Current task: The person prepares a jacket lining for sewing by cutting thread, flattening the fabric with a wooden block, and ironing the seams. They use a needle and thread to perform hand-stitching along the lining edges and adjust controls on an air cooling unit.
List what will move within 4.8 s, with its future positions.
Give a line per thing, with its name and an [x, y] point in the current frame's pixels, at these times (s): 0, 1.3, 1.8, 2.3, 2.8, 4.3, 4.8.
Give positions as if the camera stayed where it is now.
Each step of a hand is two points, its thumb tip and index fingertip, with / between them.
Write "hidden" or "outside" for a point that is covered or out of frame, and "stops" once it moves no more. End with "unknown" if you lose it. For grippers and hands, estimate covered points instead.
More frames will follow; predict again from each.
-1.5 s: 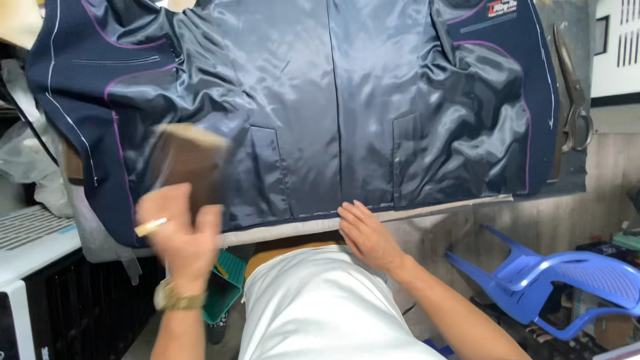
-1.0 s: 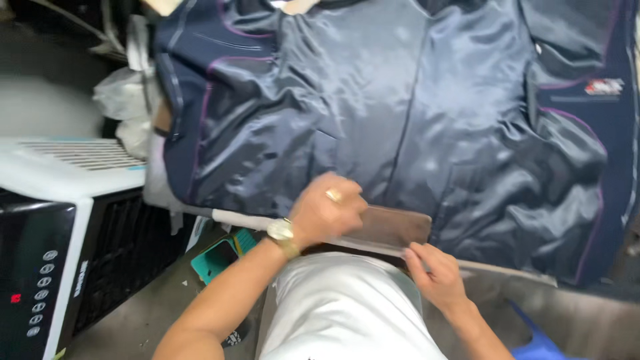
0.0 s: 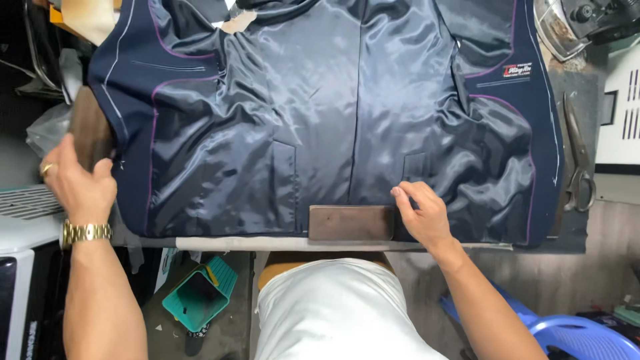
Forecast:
thick brown wooden block: [90, 130] [351, 232] stops
left hand: [104, 164]/[68, 135] [335, 110]/[339, 89] [345, 144]/[346, 121] [324, 118]/[316, 94] [326, 120]/[319, 96] [287, 98]/[273, 74] [310, 102]/[301, 77]
right hand: [398, 190]/[397, 190] [378, 126]/[380, 116] [364, 158]/[365, 144] [376, 139]/[378, 130] [377, 141]/[380, 128] [410, 116]/[419, 103] [378, 122]/[383, 108]

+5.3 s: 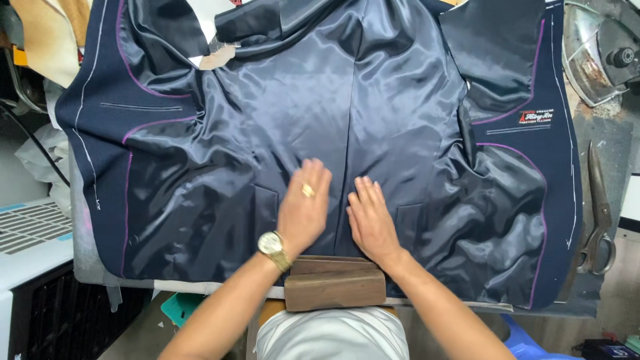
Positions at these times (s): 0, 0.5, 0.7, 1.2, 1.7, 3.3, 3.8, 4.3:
steam iron with teal hose: [604, 56] [604, 56] [604, 56] [604, 56] [604, 56] [607, 56] [605, 102] [602, 159]
left hand: [323, 190]/[323, 167] [312, 175]/[303, 149] [321, 174]/[317, 150] [327, 142]/[330, 118] [321, 97]/[323, 76] [339, 84]/[360, 69] [332, 77]/[355, 72] [332, 68]/[356, 74]
right hand: [350, 204]/[352, 188] [370, 190]/[375, 177] [362, 187]/[366, 174] [364, 153]/[366, 140] [378, 111]/[381, 100] [629, 61]/outside unknown

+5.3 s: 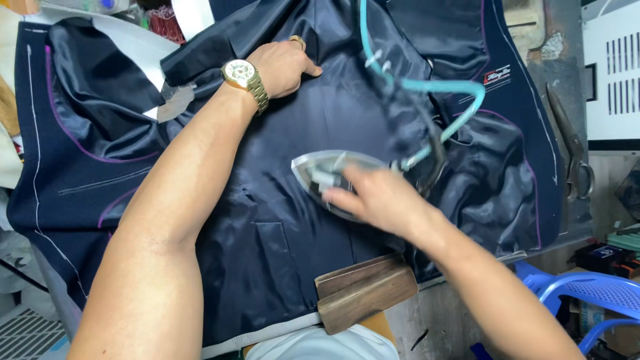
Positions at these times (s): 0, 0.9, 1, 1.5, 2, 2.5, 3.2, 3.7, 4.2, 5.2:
thin dark wooden block: [358, 274] [358, 274] [358, 274] [358, 274] [358, 274] [370, 285] [332, 75] [329, 86] stops
thick brown wooden block: [368, 299] [368, 299] [370, 292] [369, 188] [327, 91] [331, 105] stops
steam iron with teal hose: [350, 186] [340, 118] [337, 115] [343, 106] [434, 95] [531, 204] [556, 201] [484, 170] [391, 178] [358, 221]
left hand: [295, 70]/[323, 72] [361, 298]/[367, 255] [371, 337]/[378, 291] [361, 199]/[372, 188] [292, 117]/[323, 92] [364, 305]/[371, 285] [317, 111]/[326, 74] [379, 298]/[365, 286] [381, 298]/[364, 289] [379, 305]/[363, 296]
right hand: [327, 197]/[351, 185] [314, 109]/[344, 98] [314, 104]/[344, 92] [318, 101]/[343, 82] [429, 87]/[470, 77] [550, 184]/[558, 183] [581, 191]/[585, 182] [497, 165]/[500, 150] [386, 175]/[416, 150] [364, 235]/[370, 207]

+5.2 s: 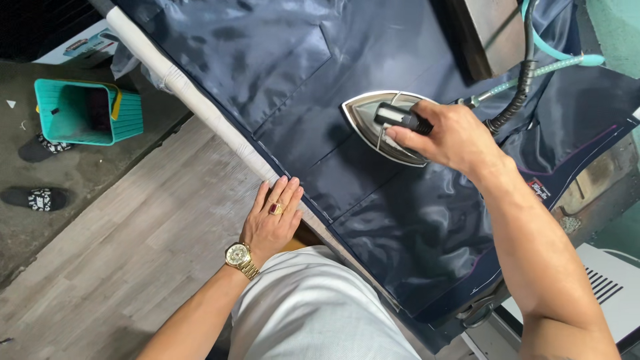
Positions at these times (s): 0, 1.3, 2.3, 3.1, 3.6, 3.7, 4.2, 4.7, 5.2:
thin dark wooden block: [497, 30] [497, 30] [497, 30] [497, 30] [442, 74] [426, 94] [350, 145] [401, 99] [372, 131]
steam iron with teal hose: [395, 126] [336, 157] outside [611, 191] stops
right hand: [390, 137]/[415, 130] [323, 184]/[342, 162] outside [479, 63]/[492, 57] [432, 106]/[447, 78] [427, 127]/[435, 92] [357, 171]/[344, 146] [404, 129]/[413, 103] [379, 156]/[389, 136]

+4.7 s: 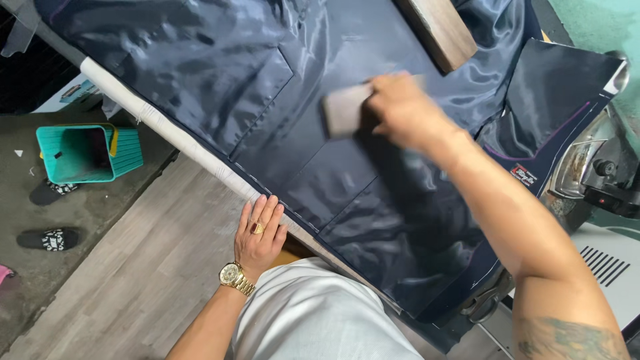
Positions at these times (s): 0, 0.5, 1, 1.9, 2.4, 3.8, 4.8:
thin dark wooden block: [365, 106] [341, 140] [310, 195] [221, 100] [207, 74] [204, 62] [233, 87]
thick brown wooden block: [436, 28] [436, 28] [436, 28] [436, 28] [436, 28] [436, 28] [460, 234]
left hand: [285, 224]/[282, 205] [285, 224]/[282, 205] [308, 225]/[304, 202] [222, 131]/[212, 96] [198, 106]/[196, 68] [336, 113]/[353, 98] [223, 119]/[224, 81]
right hand: [372, 134]/[376, 108] [352, 162]/[357, 143] [308, 212]/[313, 196] [280, 223]/[286, 213] [255, 219]/[262, 214] [380, 110]/[391, 106] [455, 237]/[464, 239]

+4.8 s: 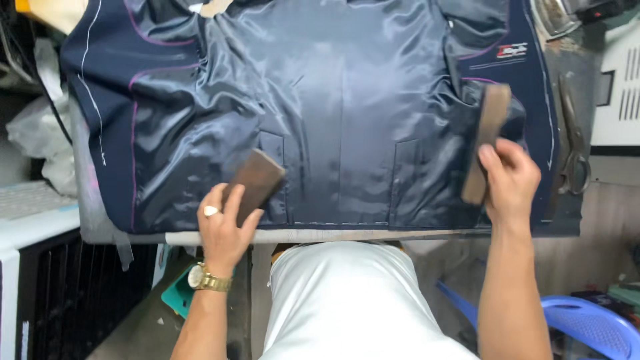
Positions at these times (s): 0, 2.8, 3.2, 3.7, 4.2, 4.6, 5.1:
thin dark wooden block: [250, 186] [325, 43] stops
white sewing thread: hidden hidden hidden hidden outside [127, 15] [64, 29]
left hand: [260, 208]/[242, 187] [71, 225]/[67, 242] [24, 227]/[29, 231] [119, 199]/[123, 198] [112, 142]/[119, 150] [98, 28]/[99, 31] [67, 92]/[67, 89]
right hand: [483, 150]/[494, 145] [443, 175]/[451, 191] [353, 140]/[361, 133] outside outside [126, 54]/[144, 48] [61, 66]/[39, 59]

